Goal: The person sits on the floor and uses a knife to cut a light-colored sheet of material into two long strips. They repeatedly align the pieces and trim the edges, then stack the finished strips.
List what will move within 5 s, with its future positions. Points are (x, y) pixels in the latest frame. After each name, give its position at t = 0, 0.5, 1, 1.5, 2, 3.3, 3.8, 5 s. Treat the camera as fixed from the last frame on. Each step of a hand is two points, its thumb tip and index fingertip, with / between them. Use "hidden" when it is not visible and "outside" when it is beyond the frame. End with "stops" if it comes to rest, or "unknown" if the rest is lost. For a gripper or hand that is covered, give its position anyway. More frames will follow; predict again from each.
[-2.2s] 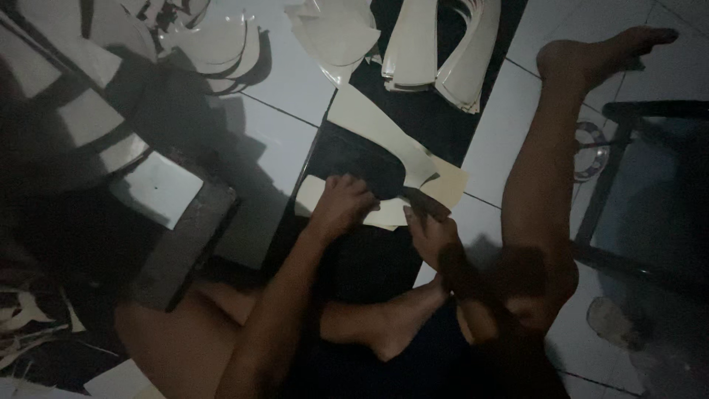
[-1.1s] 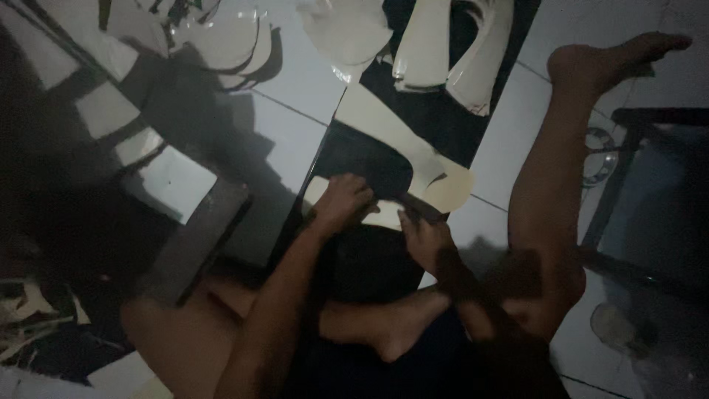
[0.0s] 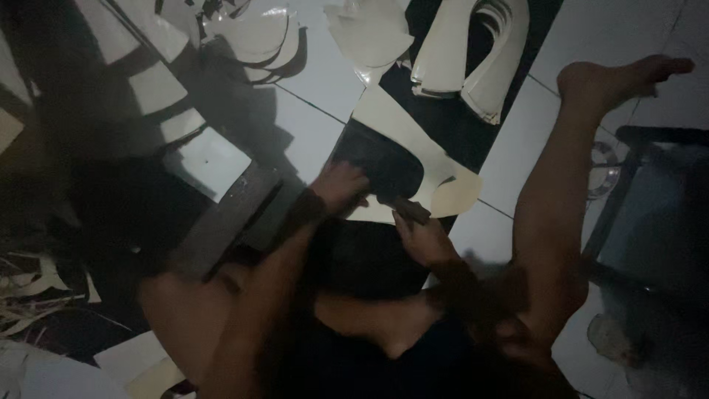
small dark hammer: (408, 209) (399, 204) (393, 205) (387, 205) (381, 204) (360, 192) (349, 191) (482, 200)
left hand: (364, 206)/(364, 188) (354, 205)/(357, 192) (355, 205)/(351, 187) (348, 203)/(347, 188) (349, 195)/(338, 183) (333, 204)/(323, 181) (331, 205)/(319, 176) (392, 223)/(396, 195)
right hand: (396, 216)/(398, 209) (390, 212)/(395, 206) (380, 214)/(386, 213) (377, 209)/(384, 215) (371, 213)/(377, 212) (352, 205)/(355, 200) (340, 201)/(343, 194) (483, 207)/(488, 205)

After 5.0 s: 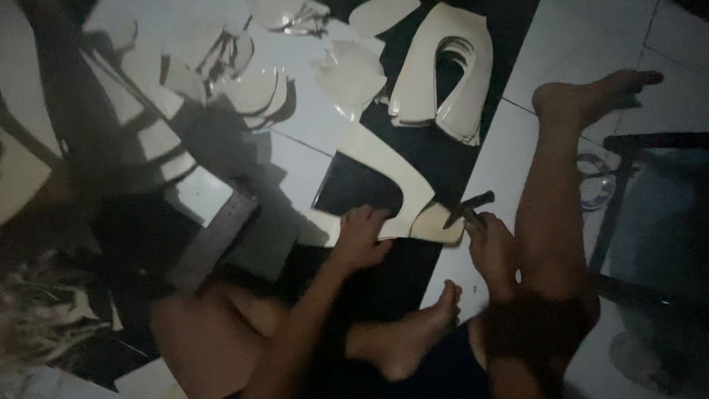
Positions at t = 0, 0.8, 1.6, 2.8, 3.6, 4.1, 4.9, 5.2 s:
cream U-shaped sheet piece: (412, 199) (414, 219) (405, 266) (367, 210) (380, 210) (371, 207) (387, 210) (390, 210)
left hand: (386, 241)/(388, 216) (433, 287)/(405, 237) (405, 286)/(408, 264) (347, 225)/(333, 234) (366, 209)/(365, 207) (342, 208)/(340, 210) (379, 220)/(367, 206) (378, 219)/(364, 209)
right hand: (470, 220)/(478, 218) (436, 239)/(421, 235) (417, 290)/(407, 280) (376, 225)/(385, 206) (389, 229)/(389, 222) (392, 218)/(385, 209) (411, 220)/(414, 208) (416, 221)/(418, 213)

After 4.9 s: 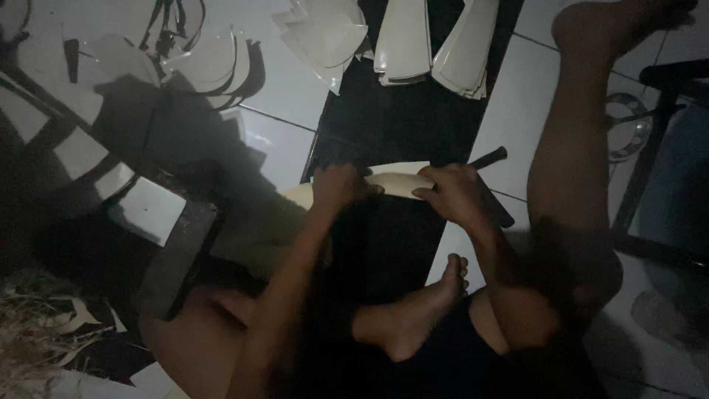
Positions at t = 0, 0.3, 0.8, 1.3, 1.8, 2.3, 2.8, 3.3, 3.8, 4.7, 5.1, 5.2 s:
cream U-shaped sheet piece: (388, 182) (391, 181) (388, 185) (376, 180) (364, 183) (357, 184) (337, 193) (380, 189) (385, 185) (362, 185) (401, 182) (400, 178)
left hand: (380, 194)/(367, 177) (379, 192)/(364, 180) (378, 193)/(358, 184) (366, 191)/(360, 186) (349, 185)/(339, 175) (344, 190)/(329, 175) (315, 201)/(307, 197) (360, 187)/(357, 173) (379, 187)/(360, 178) (351, 226)/(349, 212) (356, 173)/(366, 171) (356, 176)/(365, 172)
right hand: (414, 192)/(419, 178) (419, 195)/(422, 184) (424, 201)/(419, 197) (396, 194)/(388, 189) (384, 197)/(376, 193) (390, 197)/(381, 192) (353, 194)/(348, 184) (401, 219)/(411, 216) (398, 202)/(396, 196) (388, 188)/(386, 179) (385, 236)/(389, 234) (389, 216)/(392, 214)

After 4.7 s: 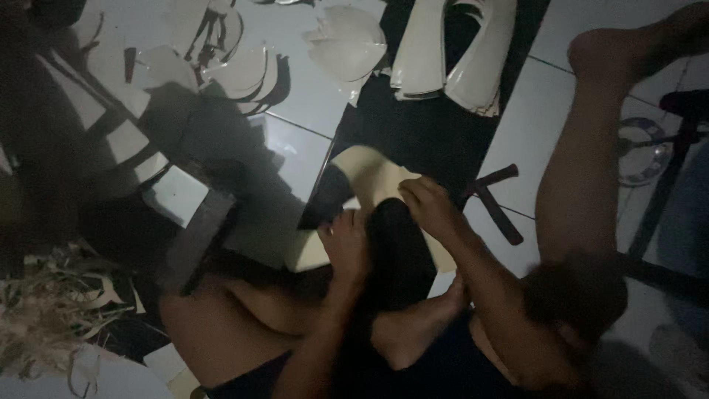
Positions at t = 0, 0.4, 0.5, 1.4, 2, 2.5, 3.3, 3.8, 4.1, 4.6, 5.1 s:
cream U-shaped sheet piece: (379, 186) (415, 186) (415, 183) (392, 168) (404, 176) (416, 203) (419, 217) (418, 217) (419, 205) (420, 203) (399, 205)
left hand: (366, 224)/(364, 211) (374, 175)/(384, 173) (374, 178)/(382, 175) (377, 182)/(360, 182) (367, 202)/(367, 190) (378, 187)/(379, 184) (358, 194)/(353, 196) (332, 189)/(331, 184) (327, 192)/(326, 186) (313, 210)/(309, 200) (372, 211)/(374, 183)
right hand: (403, 191)/(401, 183) (397, 236)/(401, 235) (402, 218)/(405, 217) (397, 187)/(393, 181) (409, 172)/(428, 156) (420, 229)/(433, 237) (395, 188)/(392, 184) (373, 191)/(370, 192) (359, 197)/(351, 199) (327, 212)/(323, 210) (398, 196)/(400, 170)

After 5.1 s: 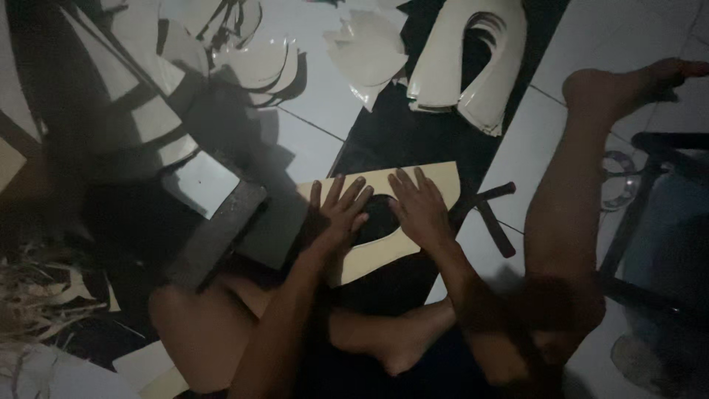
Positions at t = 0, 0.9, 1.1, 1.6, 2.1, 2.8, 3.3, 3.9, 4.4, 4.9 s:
small dark hammer: (491, 218) (491, 218) (491, 218) (498, 215) (485, 211) (428, 226) (426, 164) (419, 200) (419, 206) (478, 240)
cream U-shaped sheet piece: (393, 211) (405, 200) (410, 205) (414, 210) (384, 176) (385, 143) (380, 150) stops
left hand: (365, 215)/(370, 187) (347, 202)/(342, 174) (348, 207)/(339, 179) (341, 212)/(335, 201) (330, 213)/(322, 215) (390, 249)/(400, 226) (394, 258)/(394, 250) (396, 256)/(398, 242) (401, 245)/(393, 245) (416, 226)/(399, 209)
right hand: (393, 202)/(396, 176) (402, 217)/(428, 189) (375, 245)/(409, 219) (491, 239)/(511, 202) (487, 233)/(484, 206) (411, 228)/(414, 215) (405, 162)/(408, 157) (406, 193)/(411, 178) (406, 204)/(405, 191) (454, 226)/(457, 221)

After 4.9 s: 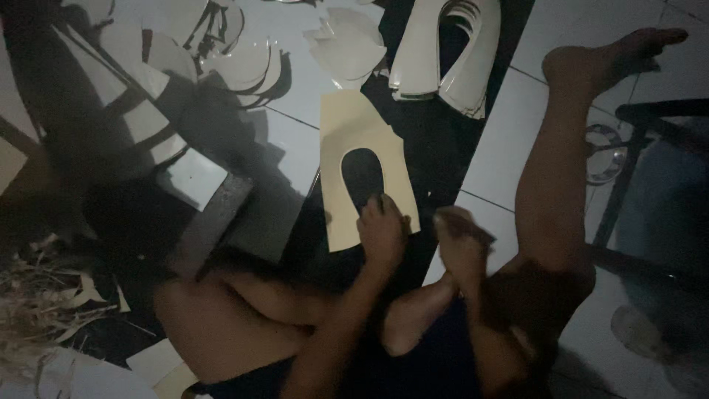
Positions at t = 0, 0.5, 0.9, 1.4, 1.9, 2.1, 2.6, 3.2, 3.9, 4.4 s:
small dark hammer: (465, 228) (480, 221) (441, 204) (436, 221) (420, 186) (412, 222) (440, 200) (417, 181) (423, 213) (456, 215)
cream U-shaped sheet piece: (363, 147) (383, 159) (381, 164) (383, 169) (394, 165) (395, 172) (404, 194) (400, 197) (394, 191) (380, 219)
left hand: (402, 218)/(384, 202) (397, 228)/(392, 213) (413, 225)/(393, 202) (383, 234)/(381, 210) (377, 222)/(376, 202) (381, 218)/(380, 204) (378, 218)/(378, 211) (394, 213)/(388, 207) (400, 220)/(384, 201) (369, 207)/(368, 197)
right hand: (436, 213)/(440, 209) (457, 210)/(458, 204) (424, 198)/(426, 187) (418, 214)/(418, 209) (400, 181)/(401, 174) (398, 215)/(399, 206) (410, 199)/(415, 196) (393, 177)/(394, 168) (400, 210)/(402, 207) (428, 202)/(433, 196)

